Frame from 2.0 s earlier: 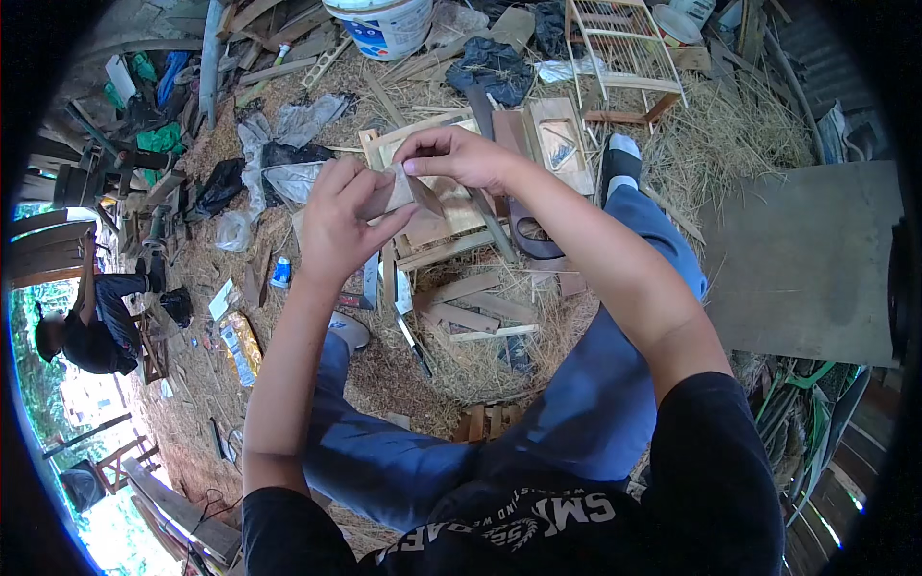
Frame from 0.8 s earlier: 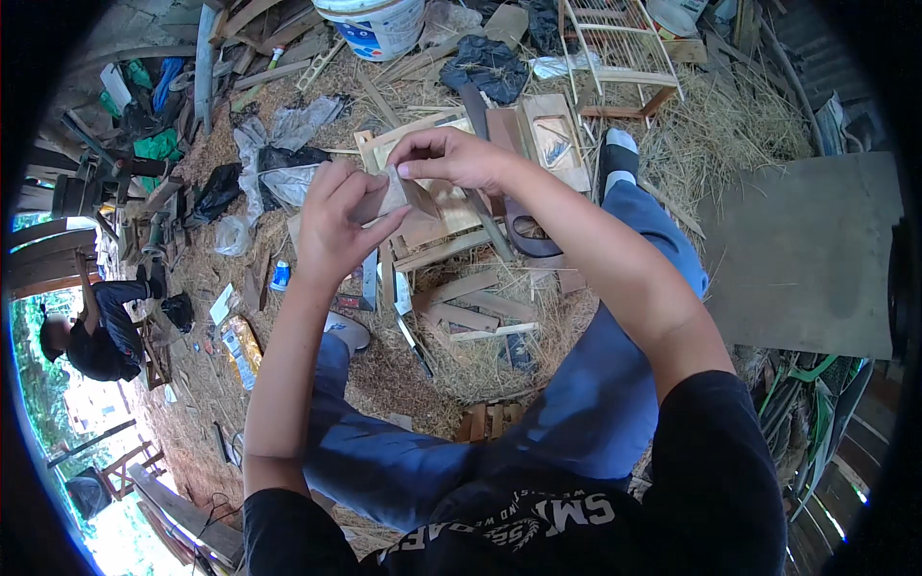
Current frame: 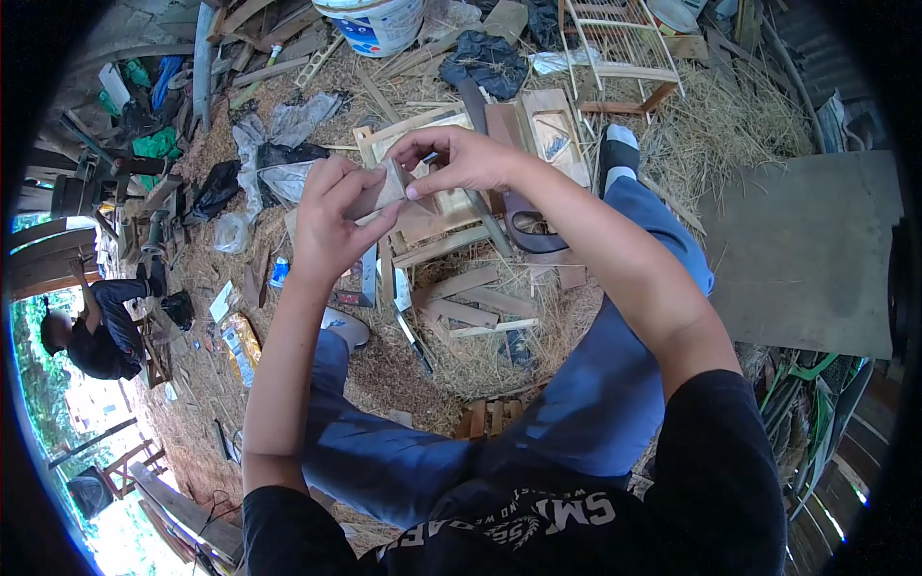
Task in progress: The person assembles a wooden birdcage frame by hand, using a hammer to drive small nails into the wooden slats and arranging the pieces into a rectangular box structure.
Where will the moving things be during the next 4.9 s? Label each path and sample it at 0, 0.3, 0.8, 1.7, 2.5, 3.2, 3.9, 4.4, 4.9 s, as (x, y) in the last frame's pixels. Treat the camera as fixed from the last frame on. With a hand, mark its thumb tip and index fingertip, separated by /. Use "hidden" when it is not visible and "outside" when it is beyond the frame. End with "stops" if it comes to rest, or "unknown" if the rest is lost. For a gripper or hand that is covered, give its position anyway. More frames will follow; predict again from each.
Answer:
left hand: (393, 209)/(381, 176) (393, 209)/(381, 176) (394, 209)/(383, 177) (393, 210)/(383, 175) (394, 210)/(382, 176) (394, 211)/(382, 176) (391, 209)/(381, 177) (384, 214)/(379, 178) (369, 207)/(379, 177)

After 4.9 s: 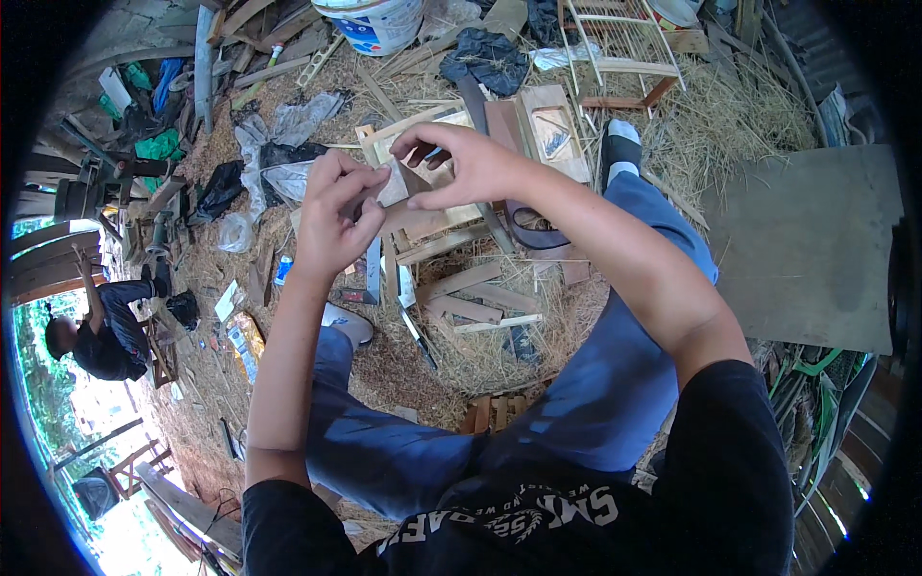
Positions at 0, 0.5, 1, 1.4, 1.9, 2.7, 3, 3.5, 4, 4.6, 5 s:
left hand: (372, 204)/(381, 175) (369, 198)/(382, 174) (375, 195)/(386, 174) (376, 195)/(386, 176) (380, 197)/(387, 176) (384, 203)/(387, 174) (383, 205)/(383, 175) (391, 211)/(384, 173) stops
right hand: (415, 201)/(397, 160) (412, 214)/(423, 190) (414, 204)/(427, 189) (414, 203)/(428, 190) (414, 206)/(426, 190) (425, 202)/(417, 177) (414, 211)/(403, 174) (409, 208)/(397, 161) stops

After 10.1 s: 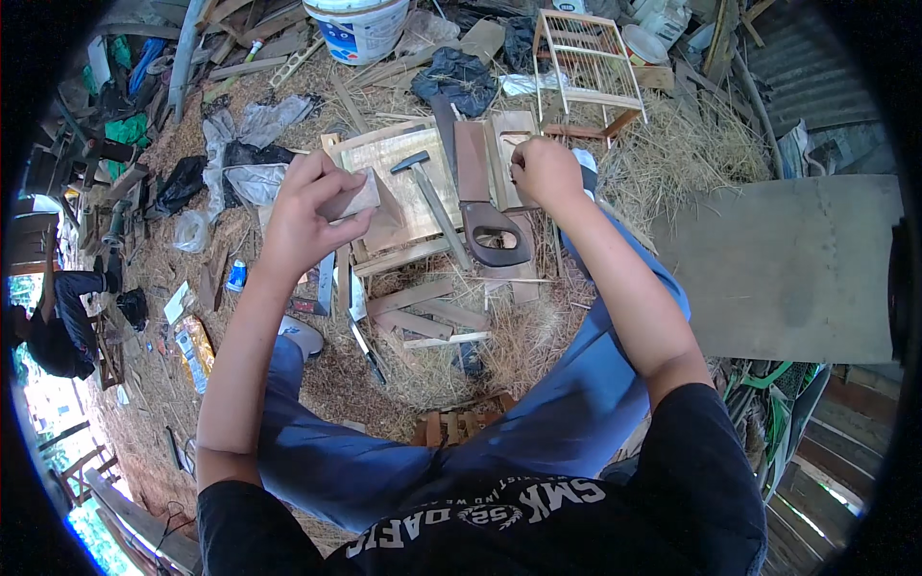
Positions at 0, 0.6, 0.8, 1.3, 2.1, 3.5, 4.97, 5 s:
small metal nail: hidden hidden hidden hidden (521, 163) (387, 188) stops
right hand: (517, 169)/(520, 165) (517, 166)/(525, 164) (520, 167)/(524, 166) (516, 167)/(520, 160) (524, 157)/(521, 148) (394, 190)/(393, 183) (399, 206)/(394, 198) (399, 206)/(394, 198)

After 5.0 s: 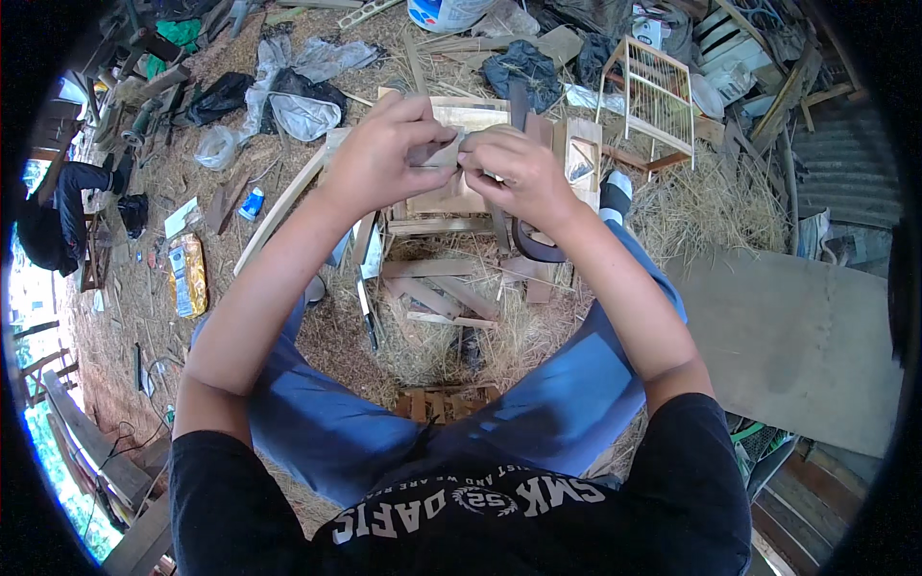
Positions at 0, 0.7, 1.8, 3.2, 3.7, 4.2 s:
hammer with wooden handle: (500, 223) (500, 223) (489, 165) (509, 182) (507, 190) (514, 185)
right hand: (467, 174)/(467, 164) (468, 169)/(464, 140) (494, 199)/(507, 185) (527, 242)/(531, 181) (522, 247)/(522, 189) (533, 240)/(544, 181)

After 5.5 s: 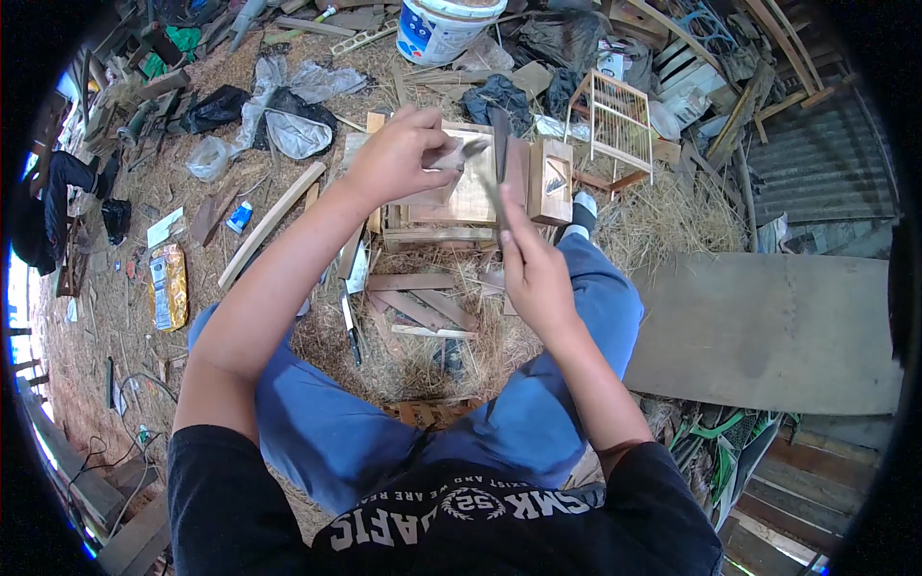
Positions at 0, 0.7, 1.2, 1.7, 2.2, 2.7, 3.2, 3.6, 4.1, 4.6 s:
hammer with wooden handle: (491, 187) (513, 178) (493, 184) (489, 189) (494, 183) (502, 183) (487, 197) (490, 192) (509, 190) (498, 198)

